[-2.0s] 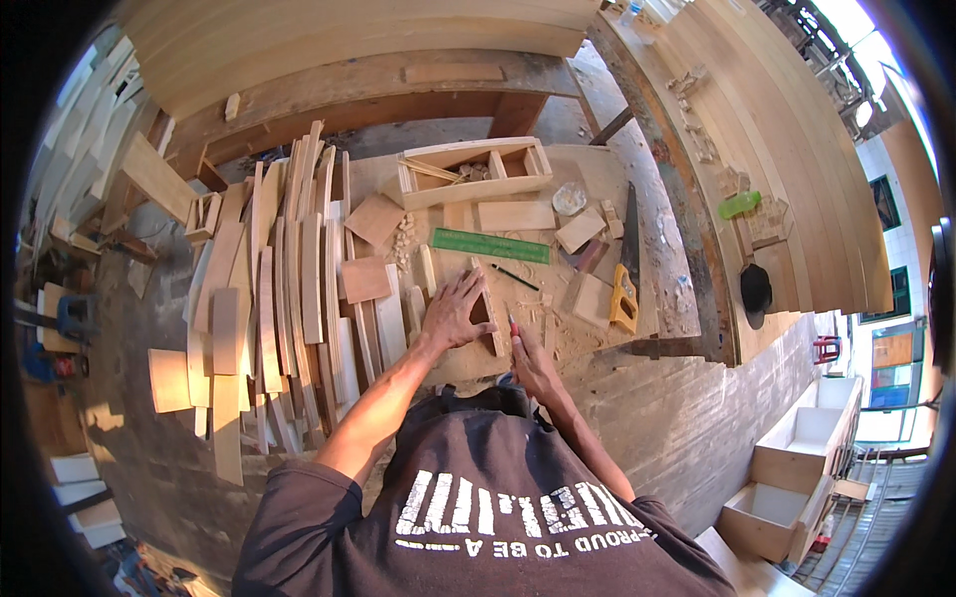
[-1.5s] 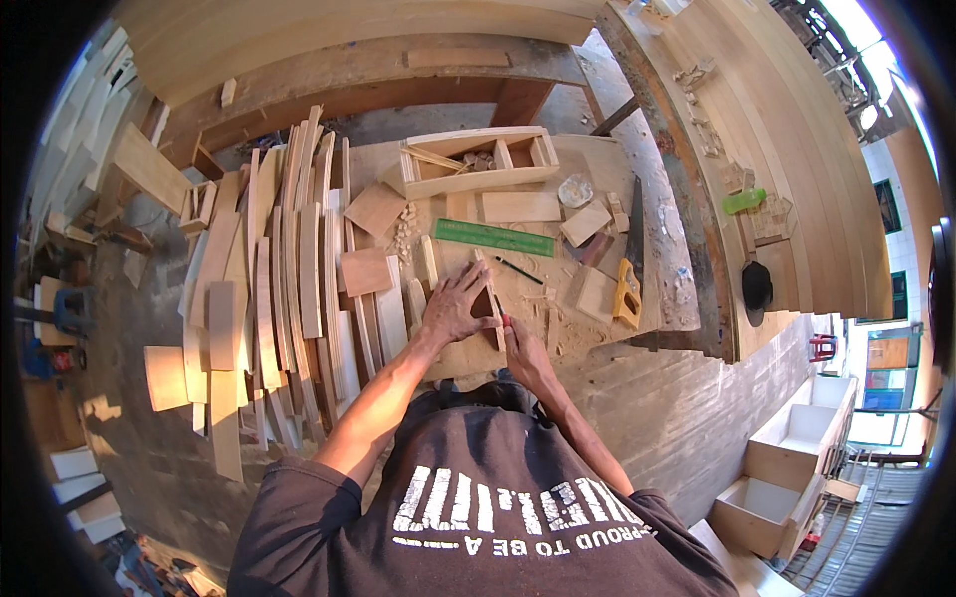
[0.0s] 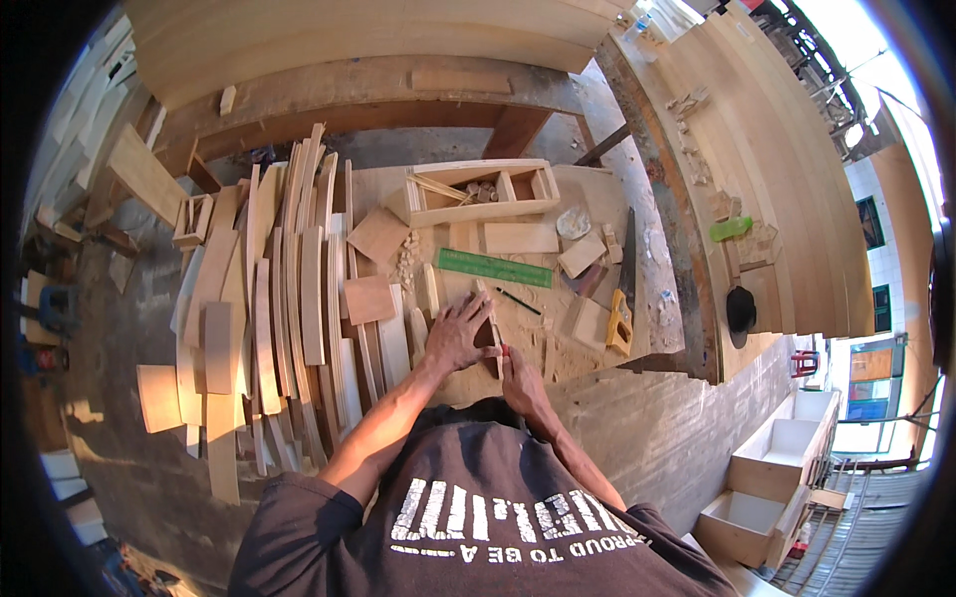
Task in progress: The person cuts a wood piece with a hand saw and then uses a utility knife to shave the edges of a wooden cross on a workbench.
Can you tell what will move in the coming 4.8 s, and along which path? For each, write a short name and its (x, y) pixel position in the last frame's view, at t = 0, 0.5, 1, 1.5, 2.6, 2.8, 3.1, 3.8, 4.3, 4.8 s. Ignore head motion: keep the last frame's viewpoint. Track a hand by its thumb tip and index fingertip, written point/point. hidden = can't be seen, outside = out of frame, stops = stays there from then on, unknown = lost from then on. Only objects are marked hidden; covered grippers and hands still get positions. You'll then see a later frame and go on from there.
red utility knife: (505, 351) (506, 343) (509, 335) (505, 336) (506, 343) (516, 350) (508, 345) (507, 342) (511, 340) (526, 343)
left hand: (503, 357)/(489, 300) (490, 360)/(491, 302) (485, 356)/(495, 302) (484, 355)/(494, 303) (484, 354)/(493, 304) (499, 363)/(499, 307) stops
right hand: (505, 354)/(504, 353) (504, 347)/(507, 355) (510, 362)/(518, 364) (504, 362)/(513, 365) (503, 366)/(510, 367) (508, 373)/(513, 375) (505, 369)/(513, 372) (505, 365)/(518, 374) (514, 362)/(522, 369) (512, 355)/(520, 362)

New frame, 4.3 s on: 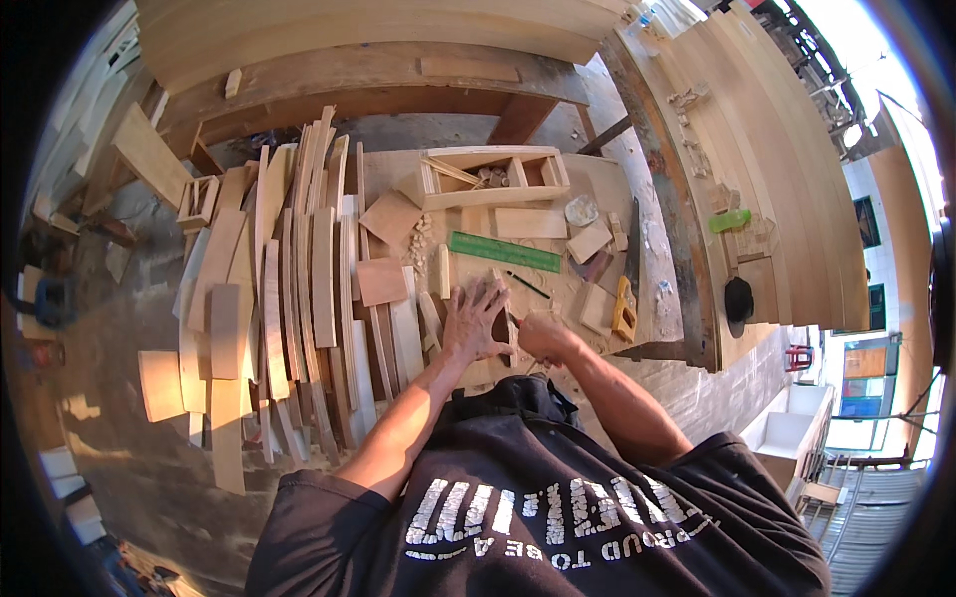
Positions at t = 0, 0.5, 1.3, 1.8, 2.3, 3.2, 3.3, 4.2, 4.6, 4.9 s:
red utility knife: (518, 322) (532, 326) (532, 333) (558, 303) (553, 332) (551, 308) (549, 312) (523, 331) (526, 330) (509, 338)
left hand: (509, 350)/(506, 287) (509, 349)/(503, 287) (514, 349)/(508, 286) (508, 349)/(501, 288) (510, 330)/(491, 293) (470, 316)/(471, 308) (471, 315)/(473, 307) (480, 315)/(482, 307) (476, 333)/(473, 314) (485, 335)/(475, 324)
right hand: (522, 344)/(529, 351) (519, 338)/(527, 345) (523, 339)/(534, 346) (528, 298)/(559, 311) (556, 336)/(555, 346) (553, 315)/(552, 313) (551, 317)/(549, 315) (527, 338)/(524, 331) (532, 337)/(532, 340) (515, 344)/(515, 347)

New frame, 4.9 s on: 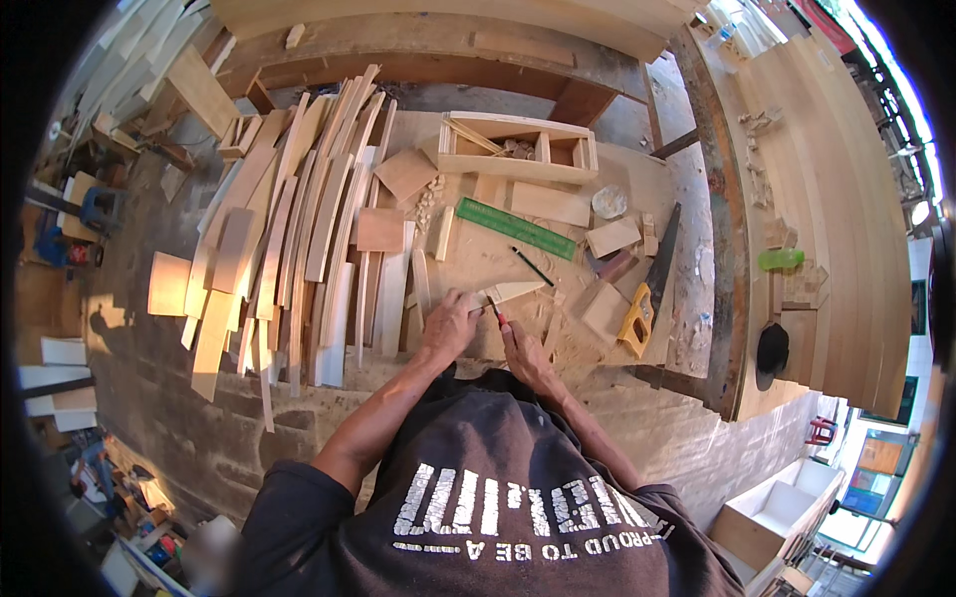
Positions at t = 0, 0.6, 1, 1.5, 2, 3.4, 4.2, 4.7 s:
red utility knife: (502, 321) (499, 311) (508, 308) (506, 308) (542, 292) (515, 327) stops
right hand: (505, 327)/(507, 332) (499, 318)/(507, 322) (508, 317)/(513, 321) (503, 320)/(510, 322) (534, 299)/(537, 303) (518, 332)/(518, 347) (507, 332)/(505, 349) (510, 326)/(514, 335)

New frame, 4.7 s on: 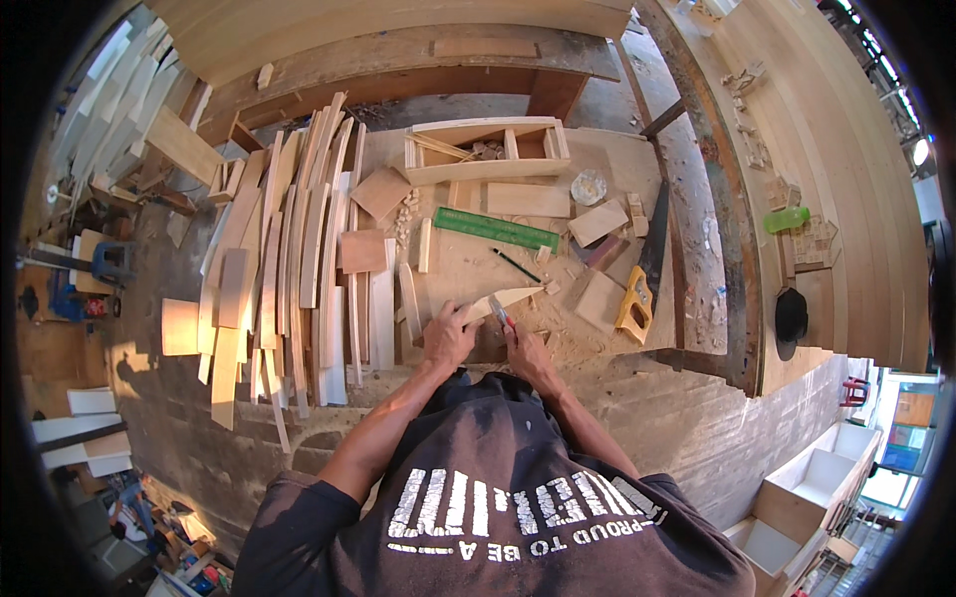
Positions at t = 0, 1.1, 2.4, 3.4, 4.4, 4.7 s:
red utility knife: (506, 322) (513, 325) (514, 328) (569, 280) stops
thick tapered wooden stick: (497, 300) (498, 298) (503, 295) (425, 290) (477, 288) (504, 291)
thin curved wooden slat: (409, 301) (409, 301) (409, 301) (409, 301) (473, 283) (497, 288)
left hand: (479, 322)/(470, 307) (478, 320)/(472, 301) (480, 324)/(476, 304) (421, 313)/(419, 310) (476, 305)/(481, 294) (507, 306)/(500, 282)
right hand: (506, 327)/(512, 336) (514, 332)/(519, 326) (514, 342)/(522, 323) (482, 275)/(486, 268) (483, 303)/(489, 291) (512, 297)/(515, 290)

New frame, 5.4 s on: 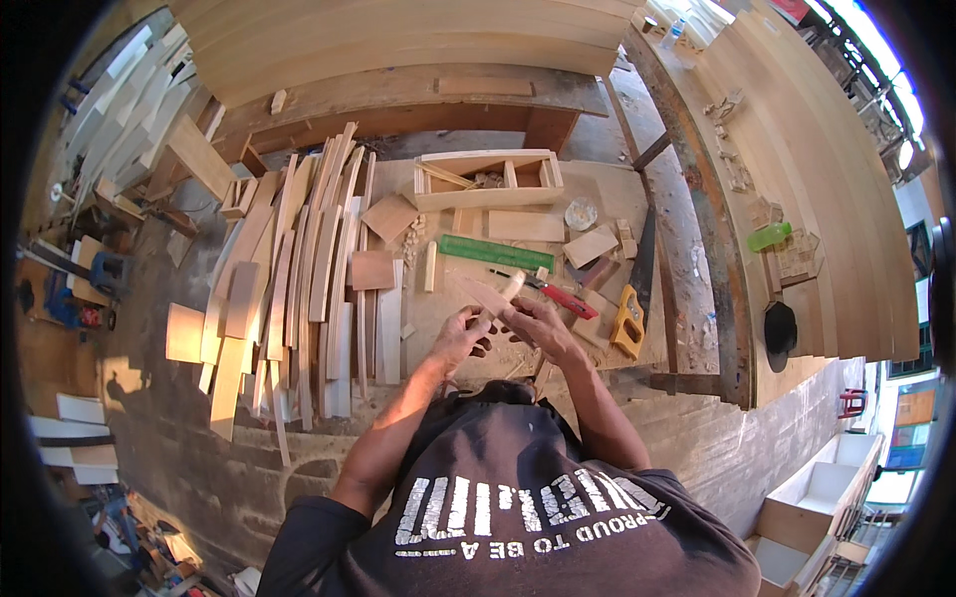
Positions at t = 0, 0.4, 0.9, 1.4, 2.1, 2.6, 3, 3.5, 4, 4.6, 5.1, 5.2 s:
thick tapered wooden stick: (500, 300) (499, 304) (497, 302) (490, 302) (445, 322) (489, 313) (495, 305) (480, 320) (481, 314) (482, 318) stops
thin curved wooden slat: (493, 303) (485, 303) (489, 310) (478, 310) (464, 309) (477, 312) (486, 310) (473, 322) (473, 317) (477, 319) (487, 321) (490, 319)
left hand: (489, 319)/(491, 316) (491, 315)/(494, 325) (491, 316)/(494, 321) (478, 308)/(484, 323) (454, 300)/(456, 310) (474, 314)/(472, 315) (485, 314)/(484, 313) (479, 326)/(479, 328) (473, 350)/(478, 356) (416, 306)/(418, 316) (445, 313)/(447, 307) (452, 311)/(453, 296)
right hand: (509, 310)/(502, 311) (512, 319)/(506, 314) (515, 318)/(508, 317) (511, 314)/(502, 313) (523, 334)/(516, 324) (512, 322)/(508, 299) (524, 305)/(522, 284) (504, 332)/(506, 319) (511, 320)/(514, 304) (481, 356)/(501, 340) (513, 342)/(517, 330) (518, 339)/(516, 328)

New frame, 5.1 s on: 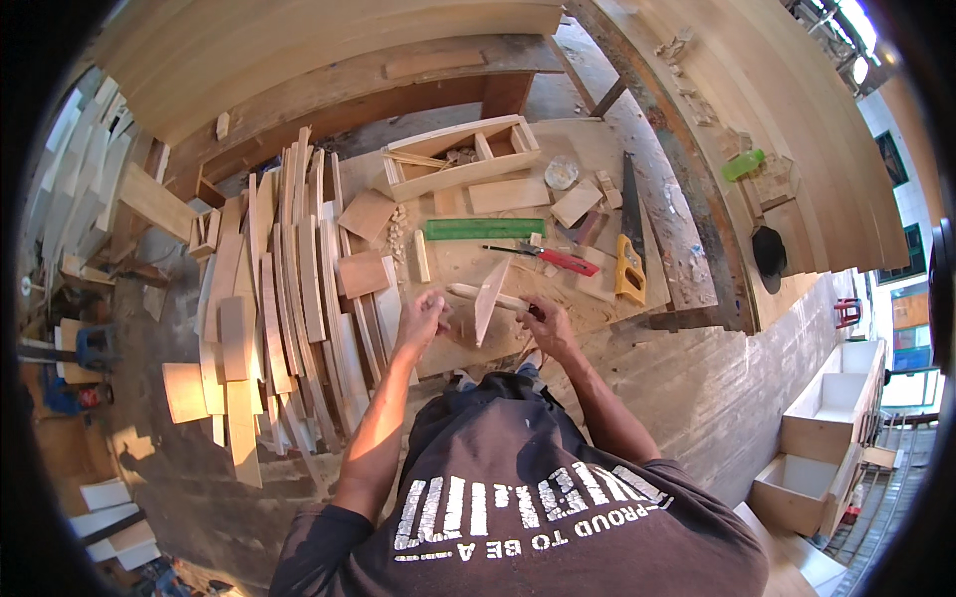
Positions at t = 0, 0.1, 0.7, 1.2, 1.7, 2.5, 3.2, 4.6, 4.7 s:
thick tapered wooden stick: (493, 298) (490, 294) (494, 285) (476, 293) (460, 296) (472, 280) (476, 265) (477, 284) (477, 283)
thin curved wooden slat: (488, 298) (491, 296) (497, 285) (479, 291) (480, 288) (476, 280) (479, 265) (478, 281) (478, 280)
left hand: (445, 301)/(444, 294) (452, 297)/(448, 281) (453, 288)/(456, 278) (437, 309)/(434, 296) (436, 309)/(431, 294) (435, 292)/(436, 280) (469, 263)/(480, 266) (470, 281)/(471, 280) (471, 281)/(473, 281)
right hand: (520, 315)/(520, 302) (524, 310)/(520, 300) (530, 293)/(526, 283) (515, 296)/(506, 281) (485, 299)/(481, 282) (506, 286)/(506, 273) (512, 276)/(512, 260) (501, 301)/(496, 285) (502, 301)/(498, 285)

